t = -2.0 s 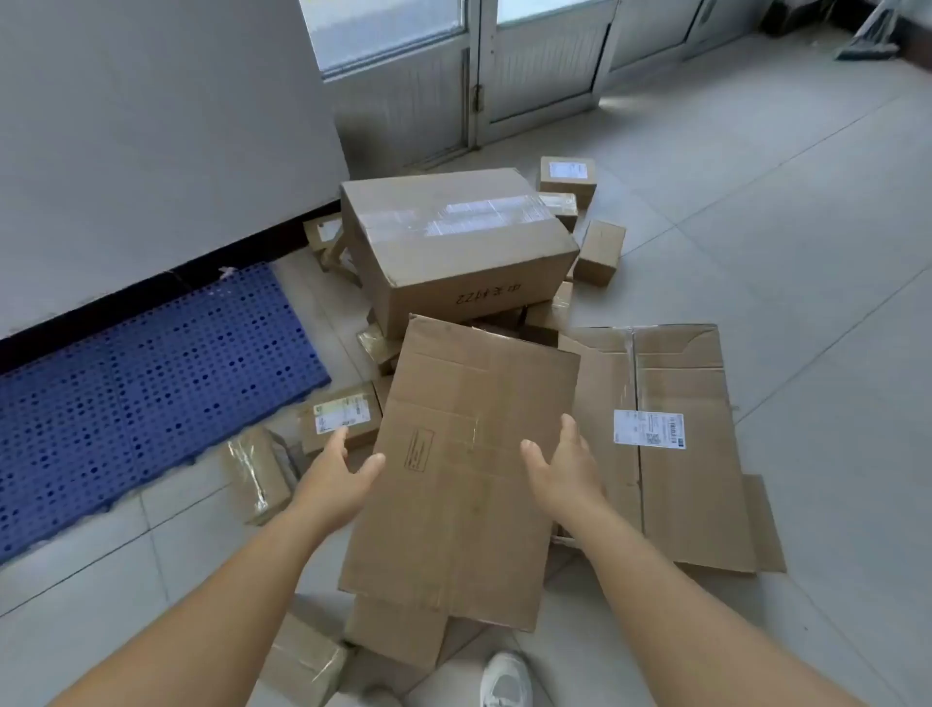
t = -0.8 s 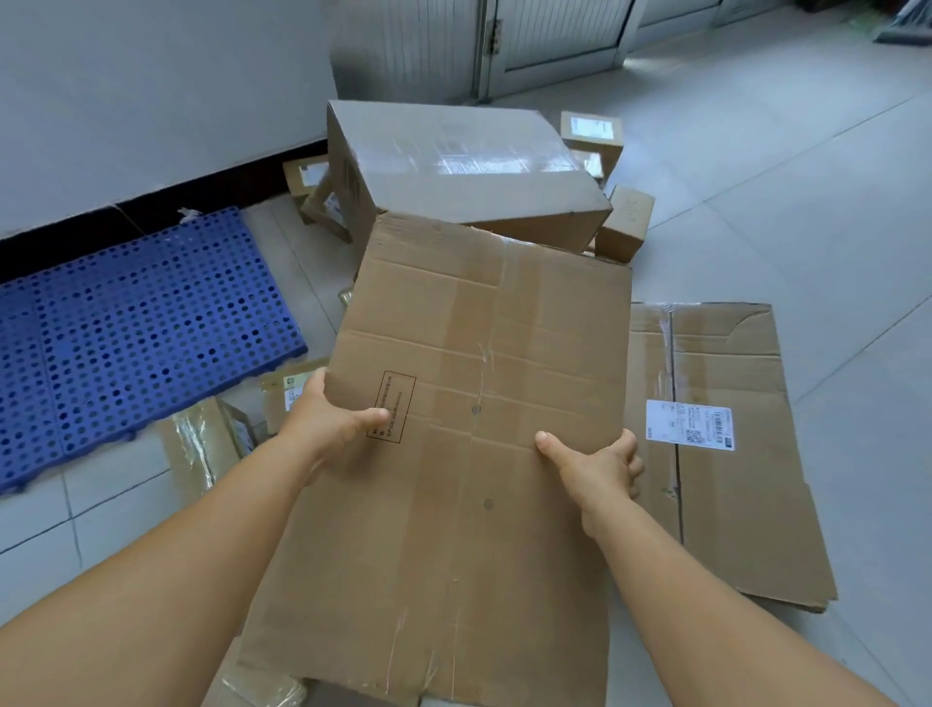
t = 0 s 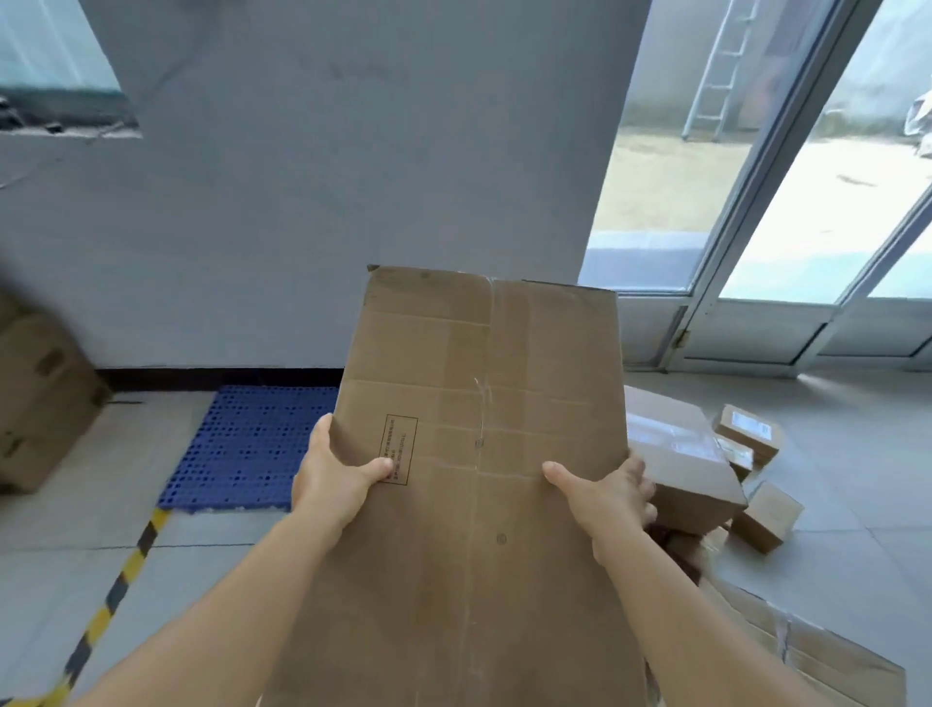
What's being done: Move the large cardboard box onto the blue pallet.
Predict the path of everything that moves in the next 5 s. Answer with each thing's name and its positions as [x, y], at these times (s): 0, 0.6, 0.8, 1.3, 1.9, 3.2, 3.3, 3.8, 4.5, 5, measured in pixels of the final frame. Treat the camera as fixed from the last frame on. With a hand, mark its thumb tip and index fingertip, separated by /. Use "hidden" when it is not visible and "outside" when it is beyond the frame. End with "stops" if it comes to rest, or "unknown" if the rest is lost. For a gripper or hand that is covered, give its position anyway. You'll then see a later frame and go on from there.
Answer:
large cardboard box with clear tape and stamp: [475, 493] outside outside outside outside [174, 365] [181, 372] [198, 383] [175, 343] [175, 343]
left hand: [390, 454]/[327, 411] outside outside outside outside [157, 393]/[146, 388] [163, 399]/[154, 394] [183, 408]/[173, 401] [194, 370]/[180, 362] [188, 283]/[191, 271]
right hand: [548, 458]/[632, 450] [130, 403]/[269, 363] outside/[138, 339] outside/[58, 281] [75, 261]/[149, 242] [232, 385]/[269, 382] [235, 391]/[270, 389] [251, 403]/[285, 401] [232, 368]/[264, 364] [212, 290]/[247, 284]

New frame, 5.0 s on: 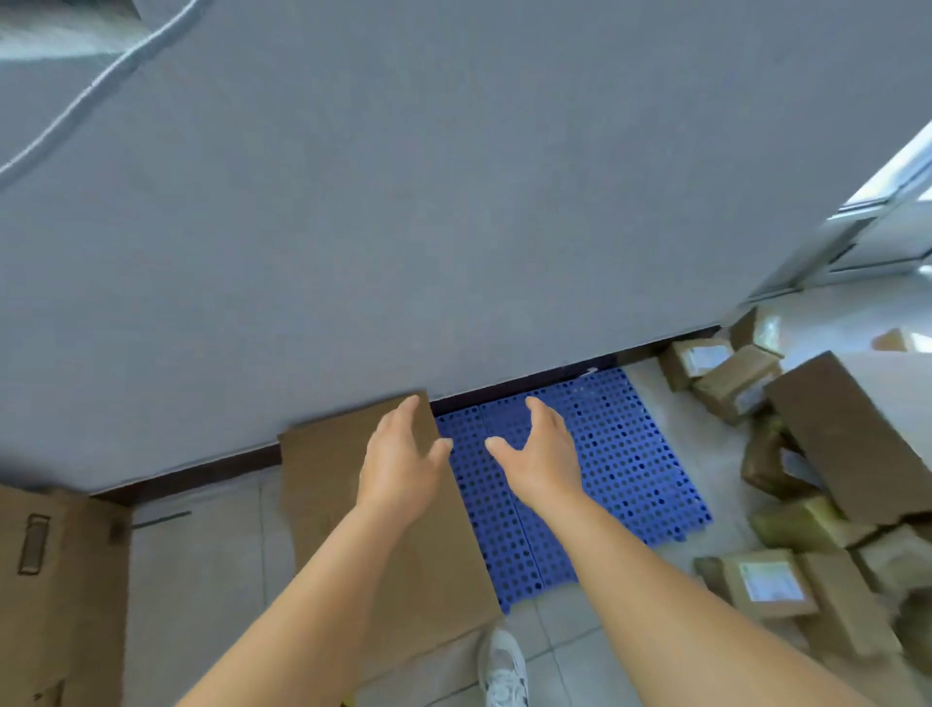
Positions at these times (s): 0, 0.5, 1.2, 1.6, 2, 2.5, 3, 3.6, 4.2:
left hand: [443, 434]/[408, 389] [878, 600]/[811, 475] unknown
right hand: [490, 431]/[532, 391] outside unknown

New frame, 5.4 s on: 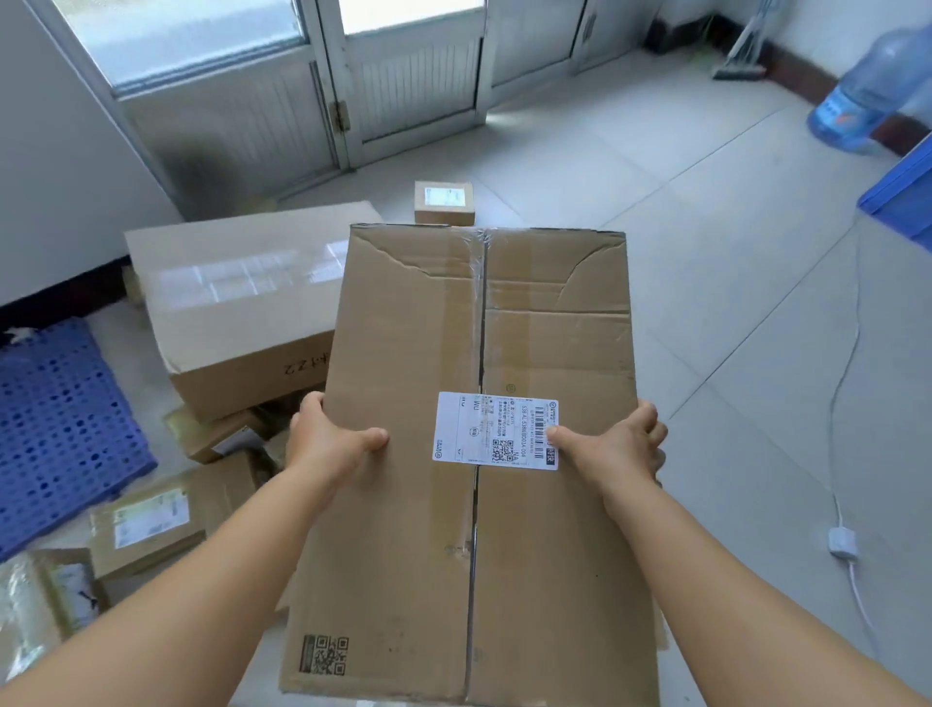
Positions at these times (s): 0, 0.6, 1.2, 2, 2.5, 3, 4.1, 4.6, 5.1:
large cardboard box with white shipping label: [478, 459] [332, 508] hidden hidden hidden hidden hidden outside outside
left hand: [386, 426]/[338, 399] [58, 519]/outside unknown
right hand: [548, 426]/[634, 404] [461, 391]/[610, 307] unknown

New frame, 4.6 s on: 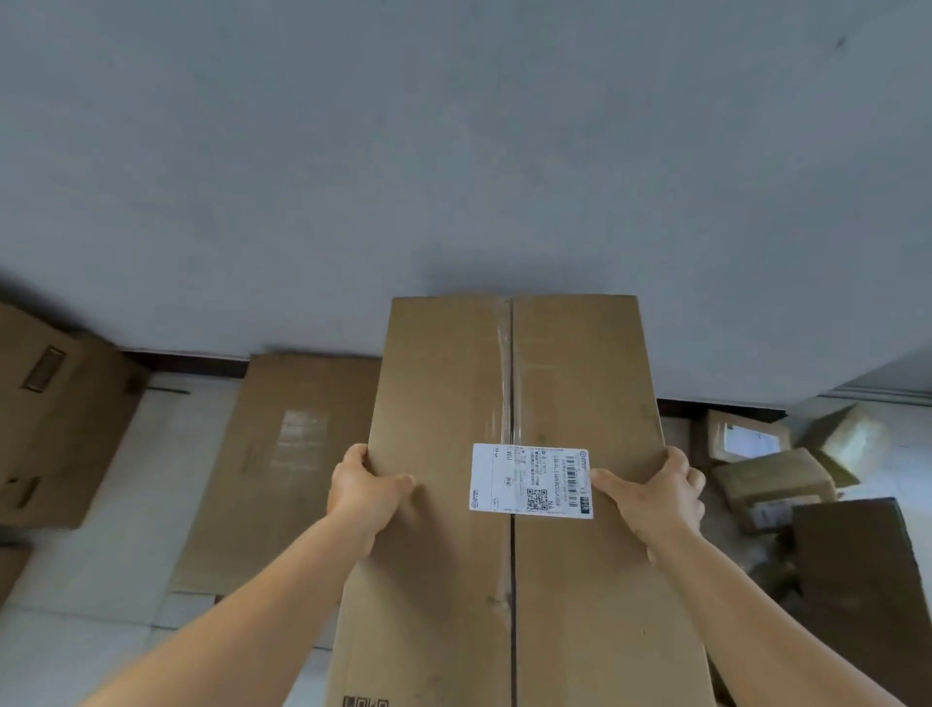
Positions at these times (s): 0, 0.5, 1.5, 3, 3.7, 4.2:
large cardboard box with white shipping label: [514, 503] [487, 491] [461, 488] [541, 475] stops
left hand: [408, 473]/[378, 448] [419, 469]/[387, 452] [422, 512]/[414, 465] [630, 544]/[620, 459] outside outside
right hand: [585, 465]/[665, 448] [532, 462]/[586, 451] [506, 480]/[544, 465] [680, 570]/[773, 559] outside outside

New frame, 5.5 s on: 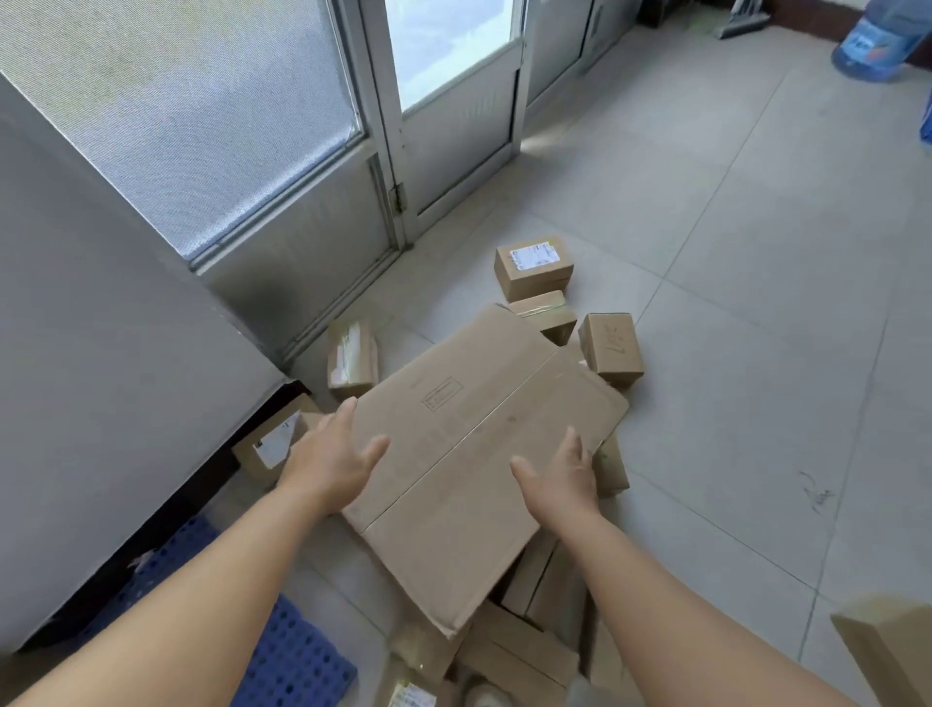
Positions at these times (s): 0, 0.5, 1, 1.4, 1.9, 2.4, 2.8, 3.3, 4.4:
large cardboard box with handwriting on its side: [466, 455] [463, 470] [463, 481] [436, 490] [327, 516] [209, 652] [204, 656] [234, 642] [198, 654]
left hand: [383, 429]/[347, 390] [417, 421]/[383, 391] [424, 429]/[388, 402] [374, 436]/[339, 413] [172, 579]/[115, 559] outside outside outside outside
right hand: [516, 454]/[574, 426] [514, 475]/[579, 466] [520, 466]/[573, 496] [494, 460]/[552, 478] [353, 490]/[433, 451] [164, 618]/[232, 526] [146, 622]/[192, 546] [196, 617]/[238, 557] [285, 688]/[302, 607]

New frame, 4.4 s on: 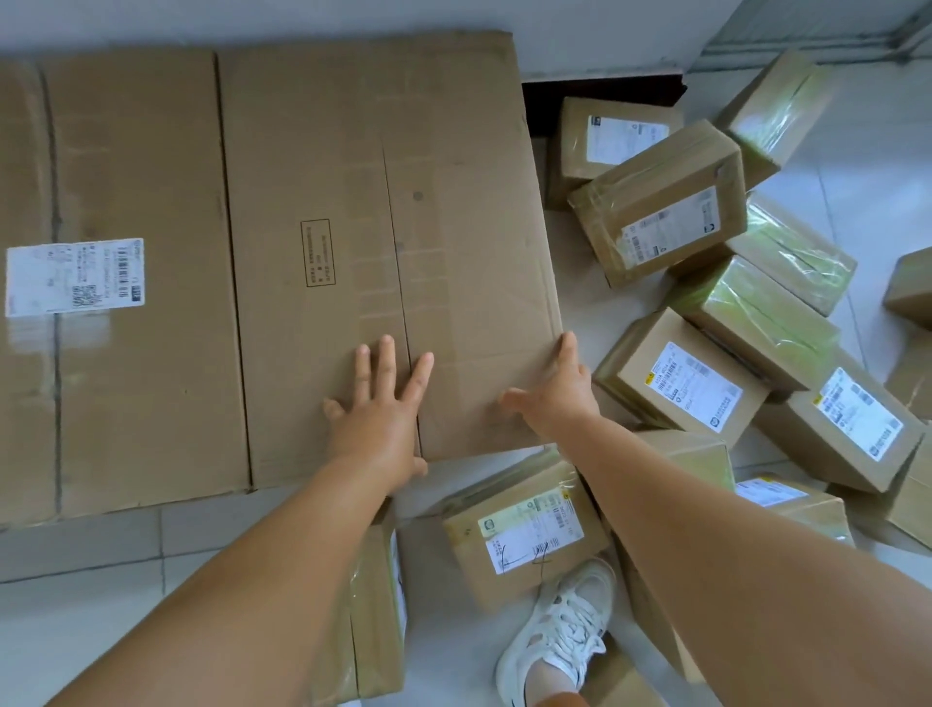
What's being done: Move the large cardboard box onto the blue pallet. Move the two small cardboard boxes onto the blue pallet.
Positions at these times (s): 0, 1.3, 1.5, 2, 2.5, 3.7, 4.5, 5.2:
small cardboard box with scribbled label: [527, 532] [527, 532] [527, 532] [527, 532] [495, 532] [527, 535] outside hidden
small plain cardboard box with taped end: [687, 461] [687, 461] [666, 498] [623, 606] [602, 598] [605, 594] outside hidden
left hand: [424, 461]/[424, 348] [619, 550]/[618, 447] [644, 542]/[638, 456] [594, 679]/[611, 606] [480, 589]/[542, 516] [514, 570]/[502, 501] outside/[706, 571] unknown
right hand: [505, 392]/[566, 332] [652, 488]/[721, 427] [664, 496]/[691, 460] [624, 653]/[672, 652] [545, 616]/[644, 606] [608, 602]/[667, 611] outside unknown

